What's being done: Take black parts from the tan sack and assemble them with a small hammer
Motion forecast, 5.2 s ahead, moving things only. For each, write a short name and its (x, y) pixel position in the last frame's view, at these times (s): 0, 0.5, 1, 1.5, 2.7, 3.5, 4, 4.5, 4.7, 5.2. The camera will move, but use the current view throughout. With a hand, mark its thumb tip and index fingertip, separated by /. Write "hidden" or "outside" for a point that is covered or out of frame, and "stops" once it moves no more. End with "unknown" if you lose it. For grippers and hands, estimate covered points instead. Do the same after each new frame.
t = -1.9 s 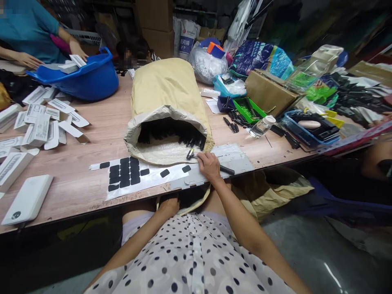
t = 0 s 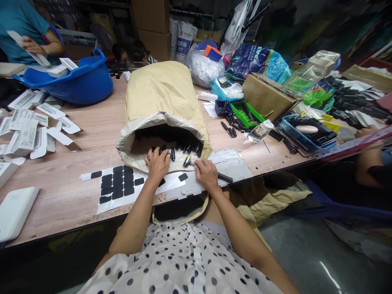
small hammer with black handle: (209, 171) (209, 171) (210, 171) (210, 170) (206, 185) (211, 171) (210, 171) (210, 170) (210, 170) (203, 178)
black pen-shaped part: hidden (160, 154) (178, 167) (177, 178) (179, 177) (187, 210) hidden hidden hidden hidden
black pen-shaped part: hidden hidden (159, 161) (159, 161) (159, 161) (159, 161) (159, 161) (158, 159) (173, 172) (176, 179)
black pen-shaped part: (173, 154) (173, 153) (167, 163) stops
left hand: (167, 155)/(169, 152) (172, 157)/(173, 156) (176, 169)/(177, 166) (175, 181)/(175, 178) (175, 180)/(177, 177) (182, 211)/(187, 210) (181, 196)/(182, 199) (159, 161)/(158, 160) (170, 174)/(171, 171) (175, 182)/(176, 178)
right hand: (196, 166)/(193, 163) (196, 165)/(193, 163) (196, 165)/(193, 162) (199, 164)/(195, 160) (195, 177)/(187, 169) (198, 165)/(194, 161) (197, 164)/(194, 161) (197, 165)/(193, 160) (196, 164)/(193, 160) (192, 172)/(186, 167)

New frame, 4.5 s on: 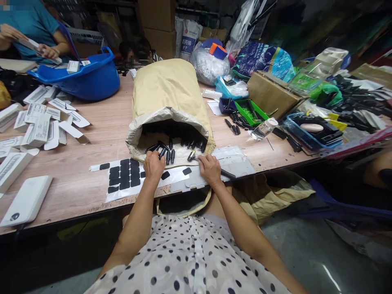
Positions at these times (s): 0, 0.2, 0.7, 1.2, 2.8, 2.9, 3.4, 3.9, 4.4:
small hammer with black handle: (213, 167) (213, 167) (206, 173) (207, 184) (213, 167) (213, 167) (212, 168) (213, 168) (204, 184)
black pen-shaped part: (162, 154) (177, 167) (180, 174) (178, 175) hidden hidden hidden hidden hidden
black pen-shaped part: (168, 157) (168, 157) (168, 157) (168, 157) (168, 157) (168, 157) (168, 154) (179, 174) (175, 175)
left hand: (163, 156)/(162, 155) (174, 169)/(175, 165) (179, 177)/(179, 173) (178, 176)/(180, 173) unknown
right hand: (200, 161)/(196, 157) (199, 161)/(196, 157) (195, 167)/(189, 162) (194, 176)/(186, 170) (199, 161)/(196, 159) (199, 161)/(196, 159) (199, 161)/(196, 158) (200, 161)/(197, 158) (190, 177)/(182, 171)

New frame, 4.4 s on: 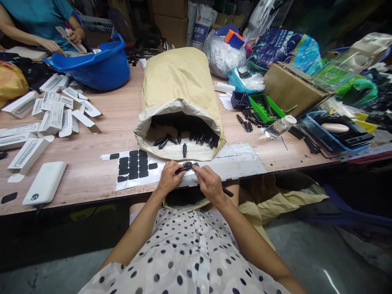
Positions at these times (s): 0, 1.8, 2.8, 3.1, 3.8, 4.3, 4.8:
small hammer with black handle: (210, 180) (221, 163) (222, 164) (217, 166) (211, 178) (213, 178) (220, 164)
black pen-shaped part: (184, 150) (184, 150) (184, 168) stops
right hand: (197, 172)/(189, 166) (208, 156)/(204, 153) (208, 155)/(205, 152) (204, 158)/(199, 153) (198, 168)/(189, 162) (199, 169)/(191, 163) (207, 155)/(203, 152)

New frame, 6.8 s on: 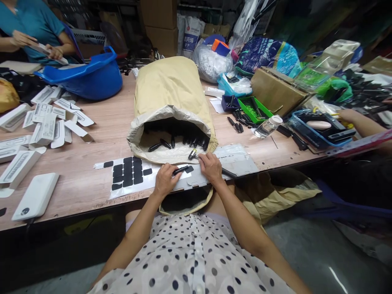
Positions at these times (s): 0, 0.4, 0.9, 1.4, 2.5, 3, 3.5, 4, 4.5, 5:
small hammer with black handle: (214, 165) (209, 171) (206, 181) (211, 169) (213, 163) (212, 163) (212, 163) (213, 164) (203, 181) (209, 180)
black pen-shaped part: (154, 147) (154, 147) (154, 147) (154, 147) (154, 147) (154, 147) (158, 145) (180, 169) stops
left hand: (179, 172)/(179, 170) (178, 173)/(179, 169) (178, 172)/(181, 168) (178, 172)/(179, 169) (186, 204)/(186, 204) (183, 170)/(183, 171) (158, 151)/(158, 148) (179, 171)/(179, 169) stops
right hand: (200, 159)/(197, 155) (198, 162)/(193, 158) (191, 173)/(183, 168) (199, 161)/(194, 157) (199, 157)/(198, 156) (199, 157)/(197, 155) (199, 157)/(197, 155) (199, 156)/(196, 154) (189, 172)/(182, 166) (195, 169)/(188, 163)

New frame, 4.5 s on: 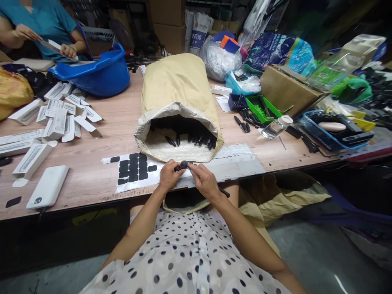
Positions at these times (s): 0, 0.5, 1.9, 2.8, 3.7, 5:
small hammer with black handle: (206, 180) (213, 179) (216, 164) (215, 164) (209, 175) (218, 163)
black pen-shaped part: (171, 141) (171, 141) (171, 141) (173, 145) (181, 166) (184, 167)
left hand: (182, 170)/(183, 168) (183, 170)/(183, 168) (185, 202)/(187, 199) (171, 149)/(173, 145) (180, 169)/(182, 165) (183, 169)/(183, 167)
right hand: (193, 170)/(186, 164) (199, 167)/(192, 161) (203, 156)/(199, 152) (202, 157)/(199, 153) (197, 165)/(191, 160) (204, 156)/(200, 152)

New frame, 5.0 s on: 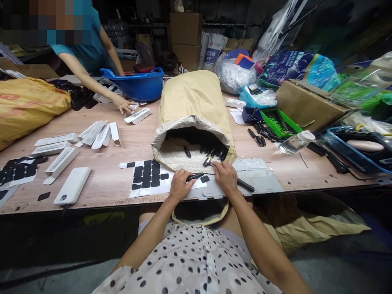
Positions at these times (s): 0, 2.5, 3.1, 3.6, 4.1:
small hammer with black handle: (230, 175) (233, 178) (229, 177) (222, 188) (218, 197)
black pen-shaped part: (187, 152) (187, 152) (194, 160) (191, 179) (190, 179)
left hand: (193, 179)/(193, 176) (181, 210)/(180, 207) (191, 166)/(191, 165) (191, 183)/(192, 179) (191, 182)/(194, 179)
right hand: (215, 166)/(211, 162) (218, 169)/(215, 165) (214, 167)/(211, 164) (212, 177)/(205, 169) (205, 185)/(197, 177)

